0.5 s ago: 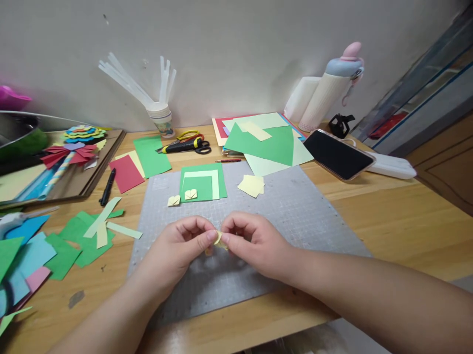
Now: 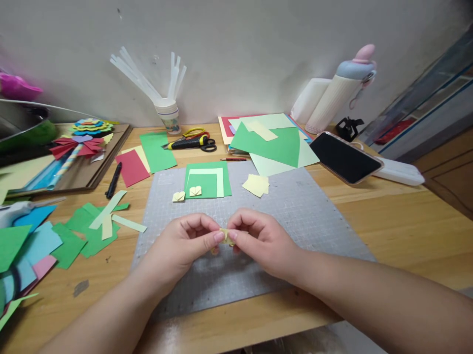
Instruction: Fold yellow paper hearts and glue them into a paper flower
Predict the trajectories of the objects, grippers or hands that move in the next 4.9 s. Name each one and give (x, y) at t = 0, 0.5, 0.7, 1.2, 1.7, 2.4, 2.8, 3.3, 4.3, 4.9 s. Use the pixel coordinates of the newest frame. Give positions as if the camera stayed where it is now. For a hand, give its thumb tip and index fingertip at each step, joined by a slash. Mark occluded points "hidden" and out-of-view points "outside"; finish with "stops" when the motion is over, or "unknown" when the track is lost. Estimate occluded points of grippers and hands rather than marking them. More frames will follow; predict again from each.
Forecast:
small folded yellow paper: (225, 237) (230, 239) (231, 239) (232, 238) (232, 238) (231, 237) (230, 239) (229, 244) (232, 255) (233, 243)
left hand: (228, 233)/(221, 237) (217, 234)/(224, 236) (217, 236)/(228, 234) (217, 235)/(228, 236) (219, 239)/(229, 235) (231, 233)/(221, 245) (230, 234)/(219, 249) (229, 238)/(218, 254) (226, 242)/(218, 260) (227, 240)/(213, 258)
right hand: (227, 233)/(233, 241) (225, 230)/(231, 236) (226, 231)/(231, 236) (228, 233)/(232, 237) (227, 230)/(232, 238) (229, 231)/(235, 241) (228, 234)/(236, 243) (228, 238)/(235, 247) (228, 250)/(236, 252) (228, 235)/(237, 241)

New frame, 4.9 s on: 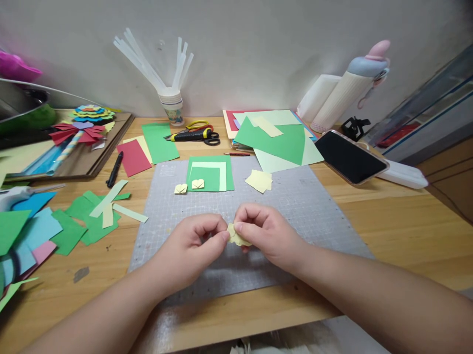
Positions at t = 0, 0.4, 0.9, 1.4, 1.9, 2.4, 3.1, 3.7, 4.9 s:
small folded yellow paper: (236, 236) (238, 243) (225, 259) (228, 224) (236, 224) (231, 227) (223, 219) (220, 220) (224, 227)
left hand: (230, 232)/(216, 250) (226, 234)/(215, 251) (229, 235)/(220, 251) (222, 216)/(218, 230) (228, 231)/(229, 235) (232, 229)/(221, 227) (236, 227)/(226, 214) (230, 222)/(218, 235) (234, 227)/(225, 234)
right hand: (232, 227)/(241, 234) (228, 235)/(237, 237) (227, 242)/(233, 249) (229, 217)/(236, 229) (233, 216)/(239, 226) (227, 224)/(237, 236) (227, 225)/(235, 231) (227, 223)/(234, 231) (231, 231)/(242, 238)

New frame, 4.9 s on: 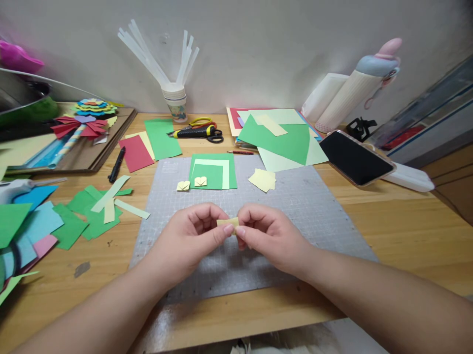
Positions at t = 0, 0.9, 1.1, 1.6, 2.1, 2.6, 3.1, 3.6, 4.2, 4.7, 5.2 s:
small folded yellow paper: (228, 225) (234, 239) (231, 233) (232, 235) (229, 229) (230, 230) (231, 231) (236, 224) (226, 215) (230, 215) (236, 219)
left hand: (239, 226)/(230, 232) (245, 238)/(235, 245) (242, 229)/(231, 238) (240, 231)/(228, 238) (237, 225)/(225, 232) (237, 226)/(224, 234) (238, 228)/(224, 239) (221, 224)/(231, 227) (233, 218)/(218, 226) (233, 217)/(223, 222) (227, 220)/(224, 225)
right hand: (235, 229)/(246, 237) (238, 237)/(247, 251) (238, 226)/(243, 245) (235, 227)/(242, 235) (237, 217)/(239, 229) (232, 224)/(239, 232) (233, 227)/(243, 233) (237, 218)/(245, 228) (233, 220)/(238, 227) (231, 219)/(240, 225) (236, 223)/(242, 226)

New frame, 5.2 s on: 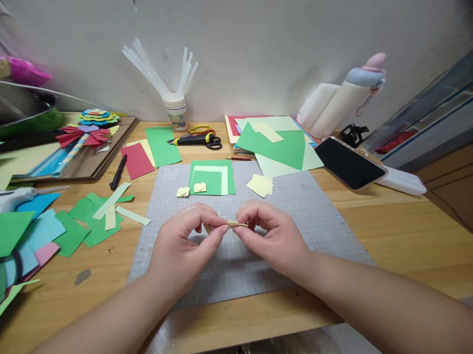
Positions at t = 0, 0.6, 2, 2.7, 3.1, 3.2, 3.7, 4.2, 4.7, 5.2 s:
small folded yellow paper: (234, 224) (237, 228) (231, 242) (229, 242) (234, 228) (235, 231) (235, 233) (234, 235) (233, 224) (237, 225)
left hand: (226, 226)/(223, 231) (234, 229)/(230, 228) (234, 232)/(225, 244) (235, 232)/(226, 245) (223, 230)/(230, 229) (222, 231)/(232, 231) (223, 236)/(233, 235) (224, 237)/(231, 241) (218, 237)/(234, 238) (233, 225)/(223, 226)
right hand: (235, 228)/(240, 231) (237, 228)/(239, 233) (230, 239)/(238, 241) (231, 241)/(236, 243) (240, 231)/(246, 236) (239, 235)/(244, 241) (238, 235)/(242, 243) (236, 239)/(241, 245) (239, 216)/(242, 239) (241, 223)/(247, 241)

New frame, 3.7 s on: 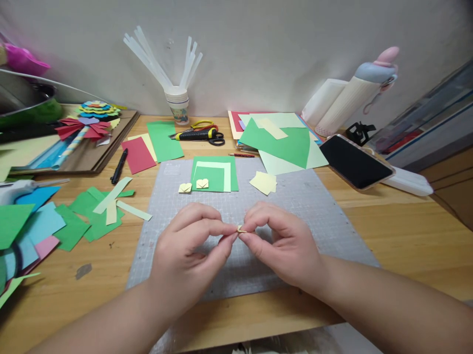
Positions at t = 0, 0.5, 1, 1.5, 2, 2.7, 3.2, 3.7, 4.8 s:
left hand: (228, 233)/(237, 232) (228, 234)/(235, 238) (222, 234)/(239, 236) (238, 222)/(227, 222) (238, 225)/(237, 235) (239, 227)/(233, 231) (238, 221)/(233, 231) (238, 221)/(233, 233) (241, 227)/(230, 250)
right hand: (243, 233)/(247, 241) (241, 236)/(246, 243) (244, 212)/(246, 236) (246, 220)/(252, 238) (247, 222)/(254, 240) (247, 223)/(248, 240) (247, 223)/(246, 240) (246, 223)/(244, 240) (240, 226)/(248, 244)

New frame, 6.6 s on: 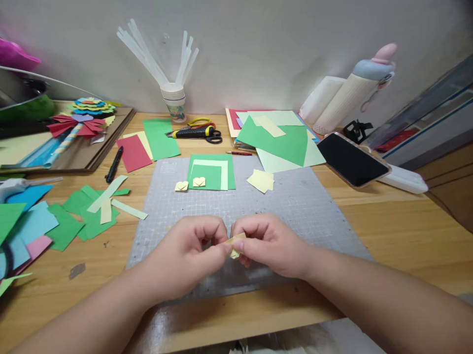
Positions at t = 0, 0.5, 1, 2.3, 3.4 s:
small folded yellow paper: (235, 245) (239, 231) (228, 218) (233, 228) (229, 220)
left hand: (231, 245)/(218, 259) (221, 231)/(233, 232) (225, 217)/(214, 226) (217, 229)/(228, 235) (229, 217)/(219, 226)
right hand: (231, 247)/(245, 258) (236, 229)/(243, 242) (235, 215)/(238, 222) (247, 231)/(236, 234) (226, 229)/(232, 229)

